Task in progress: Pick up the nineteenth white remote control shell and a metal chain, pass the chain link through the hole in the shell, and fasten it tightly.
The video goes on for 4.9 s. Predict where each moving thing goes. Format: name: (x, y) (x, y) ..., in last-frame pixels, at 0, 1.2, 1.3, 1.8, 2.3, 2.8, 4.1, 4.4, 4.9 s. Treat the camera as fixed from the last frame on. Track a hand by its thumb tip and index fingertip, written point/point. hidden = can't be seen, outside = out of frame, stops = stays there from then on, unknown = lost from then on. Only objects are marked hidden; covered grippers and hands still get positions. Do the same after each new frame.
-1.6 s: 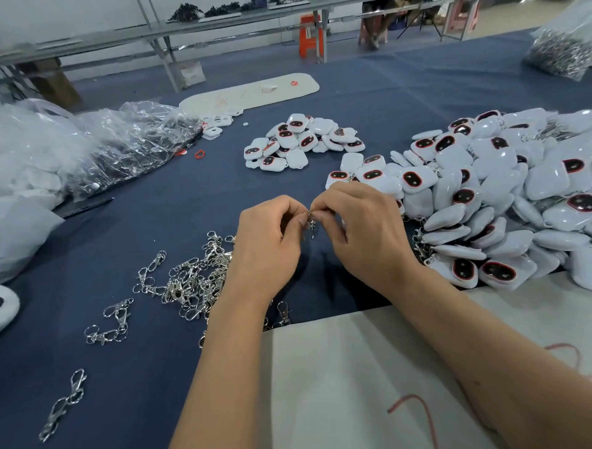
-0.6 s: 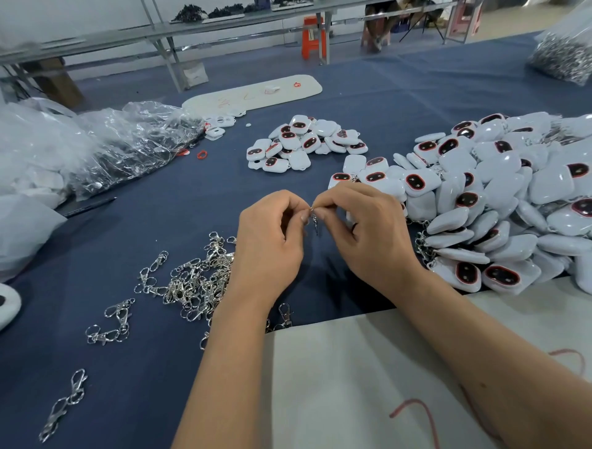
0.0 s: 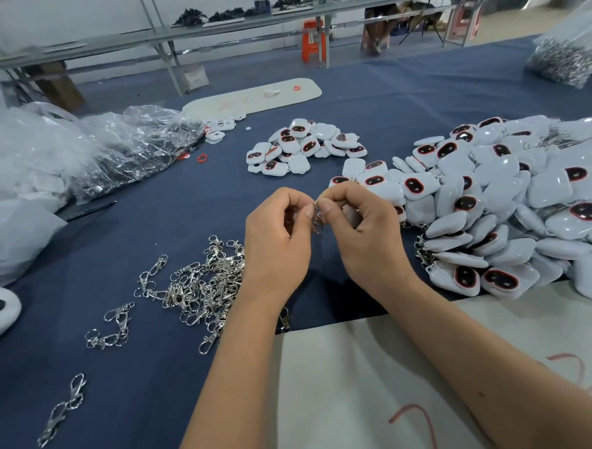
white remote shell: (352, 216) (351, 214) (352, 210) (348, 202) (337, 210) (337, 212) (337, 212) (341, 207) (335, 210)
metal clasp chain: (317, 218) (312, 227) (313, 228) (318, 234) (320, 235) (320, 239) (323, 240) (324, 229) (324, 226)
left hand: (306, 208)/(315, 213) (303, 226)/(308, 231) (303, 225)/(308, 232) (310, 231)/(315, 236) (310, 236)/(318, 238) (308, 237)/(315, 240) (311, 233)/(316, 238) (314, 223)/(318, 229) (315, 221)/(319, 215)
right hand: (323, 203)/(320, 210) (338, 221)/(333, 187) (337, 210)/(338, 178) (332, 197)/(336, 191) (333, 209)/(324, 201) (333, 211)/(325, 206) (333, 215)/(326, 210) (342, 214)/(333, 211) (334, 206)/(327, 203)

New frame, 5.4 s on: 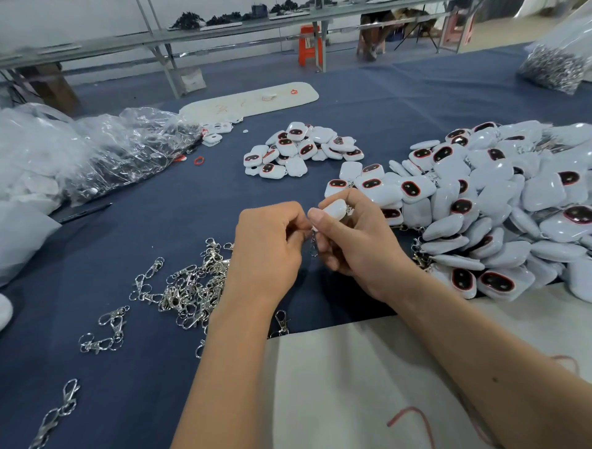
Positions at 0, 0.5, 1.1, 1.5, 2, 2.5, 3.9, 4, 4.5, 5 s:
white remote shell: (333, 211) (330, 201) (322, 203) (326, 205) (327, 199) (321, 205) (324, 206) (326, 205) (356, 213) (364, 217)
metal clasp chain: (314, 241) (309, 223) (300, 219) (297, 221) (305, 203) (297, 209) (305, 222) (309, 224) (343, 208) (346, 207)
metal clasp chain: hidden hidden hidden hidden hidden hidden hidden hidden (263, 231) (278, 241)
left hand: (300, 233)/(306, 237) (303, 208)/(300, 202) (293, 210)/(294, 201) (291, 216)/(299, 209) (305, 213)/(303, 203) (287, 212)/(292, 207) (292, 221)/(300, 223) (295, 223)/(303, 225) (270, 226)/(257, 220) (271, 236)/(269, 238)
right hand: (312, 210)/(321, 212) (327, 198)/(320, 191) (317, 212)/(314, 193) (320, 210)/(317, 197) (320, 208)/(315, 189) (317, 212)/(312, 196) (319, 210)/(315, 197) (320, 208)/(316, 197) (366, 188)/(418, 147) (287, 209)/(282, 182)

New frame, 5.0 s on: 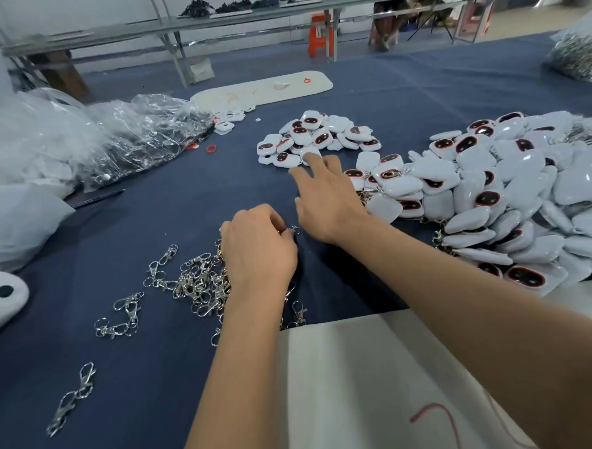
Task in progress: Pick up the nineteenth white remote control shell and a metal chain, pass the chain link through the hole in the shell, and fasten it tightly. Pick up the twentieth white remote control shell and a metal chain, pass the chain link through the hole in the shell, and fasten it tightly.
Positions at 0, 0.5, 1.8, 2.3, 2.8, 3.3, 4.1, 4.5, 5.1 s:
white remote shell: (310, 153) hidden (356, 251) (359, 247) (361, 246) (361, 249) (359, 253) (376, 253) (376, 251)
metal clasp chain: (293, 231) (290, 229) (328, 204) (327, 209) (325, 205) (336, 221) (331, 222) (338, 229) (338, 220)
left hand: (286, 225)/(284, 227) (278, 226)/(279, 219) (305, 205)/(325, 199) (312, 205)/(333, 201) (302, 201)/(322, 197) (330, 218)/(336, 217) (323, 207)/(331, 214) (330, 211)/(338, 216) (328, 208)/(338, 214)
right hand: (302, 199)/(297, 171) (302, 202)/(294, 184) (329, 213)/(319, 209) (344, 201)/(329, 211) (335, 205)/(338, 208) (341, 218)/(333, 212) (337, 209)/(336, 216) (341, 214)/(341, 220) (340, 208)/(340, 215)

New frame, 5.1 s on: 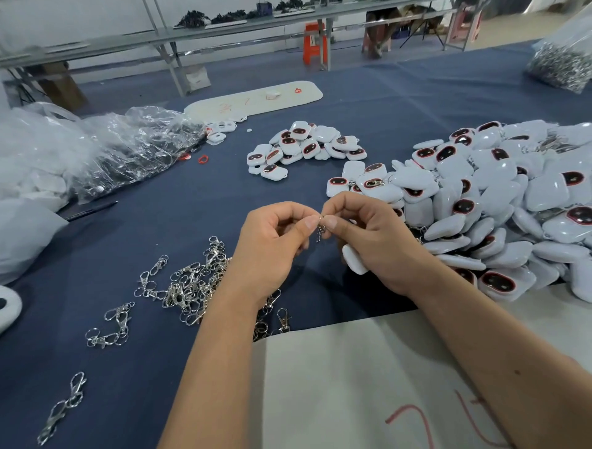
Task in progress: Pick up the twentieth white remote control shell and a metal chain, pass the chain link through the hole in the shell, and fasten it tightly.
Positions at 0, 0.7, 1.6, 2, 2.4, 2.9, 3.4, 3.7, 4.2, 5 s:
white remote shell: (354, 259) (352, 248) (350, 244) (334, 208) (346, 200) (344, 209) (343, 211) (342, 212) (336, 209) (323, 218)
metal clasp chain: (320, 230) (329, 206) (313, 225) (321, 230) (324, 236) (328, 239) (328, 240) (325, 240) (326, 224) (303, 237)
left hand: (311, 218)/(320, 224) (320, 206)/(327, 208) (302, 220)/(307, 226) (313, 233)/(316, 236) (315, 239)/(322, 240) (318, 233)/(324, 237) (313, 236)/(319, 242) (312, 233)/(318, 240) (317, 219)/(317, 213) (287, 236)/(300, 238)
right hand: (322, 217)/(322, 225) (332, 201)/(332, 211) (363, 167)/(320, 213) (331, 222)/(326, 186) (340, 199)/(341, 187) (338, 202)/(337, 197) (336, 205)/(337, 197) (332, 208)/(338, 200) (338, 197)/(341, 204) (309, 224)/(325, 211)

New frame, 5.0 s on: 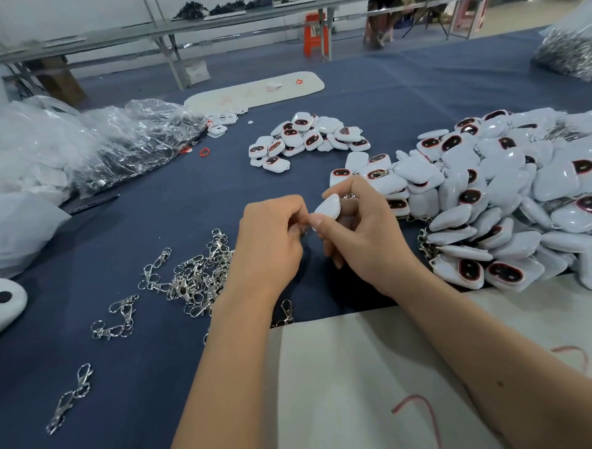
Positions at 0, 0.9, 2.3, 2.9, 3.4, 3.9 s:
white remote shell: (327, 209) (334, 196) (334, 197) (331, 193) (333, 198) (328, 199)
metal clasp chain: (306, 229) (310, 201) (311, 209) (311, 206) (311, 211) (312, 221)
left hand: (290, 228)/(304, 230) (303, 204)/(306, 196) (299, 212)/(311, 212) (301, 201)/(309, 198) (302, 210)/(310, 215) (301, 216)/(307, 224)
right hand: (313, 215)/(329, 202) (335, 192)/(338, 185) (326, 196)/(332, 186) (330, 194)/(332, 180) (326, 194)/(329, 186) (317, 206)/(326, 189)

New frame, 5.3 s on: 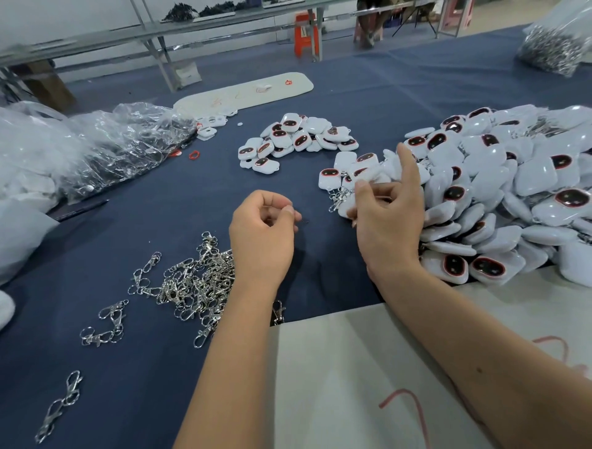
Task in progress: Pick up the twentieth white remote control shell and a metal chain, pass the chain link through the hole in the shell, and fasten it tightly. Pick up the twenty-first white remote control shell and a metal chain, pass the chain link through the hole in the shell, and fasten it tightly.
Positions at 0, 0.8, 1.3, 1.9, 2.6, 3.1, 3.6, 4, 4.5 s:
white remote shell: (363, 176) (333, 190) (333, 190) (333, 190) hidden hidden hidden hidden hidden
metal clasp chain: (337, 198) (322, 205) (322, 205) hidden hidden hidden hidden hidden hidden
white remote shell: (265, 166) (265, 166) (262, 173) (291, 190) (336, 216) (334, 218) (336, 217) stops
metal clasp chain: hidden (248, 237) (253, 239) (251, 214) (296, 220) (303, 230) (305, 227) (303, 233) (308, 227)
left hand: (282, 211)/(287, 210) (227, 244)/(245, 226) (256, 242)/(246, 247) (250, 223)/(253, 217) (290, 225)/(296, 216) (299, 220)/(299, 224) (295, 219)/(301, 225) (294, 221)/(301, 228) (302, 213)/(304, 223)
right hand: (362, 182)/(397, 146) (238, 204)/(252, 175) (242, 201)/(249, 171) (276, 208)/(272, 217) (304, 217)/(302, 211) (309, 217)/(305, 200) (309, 218)/(309, 204) (310, 219)/(310, 207) (317, 215)/(322, 211)

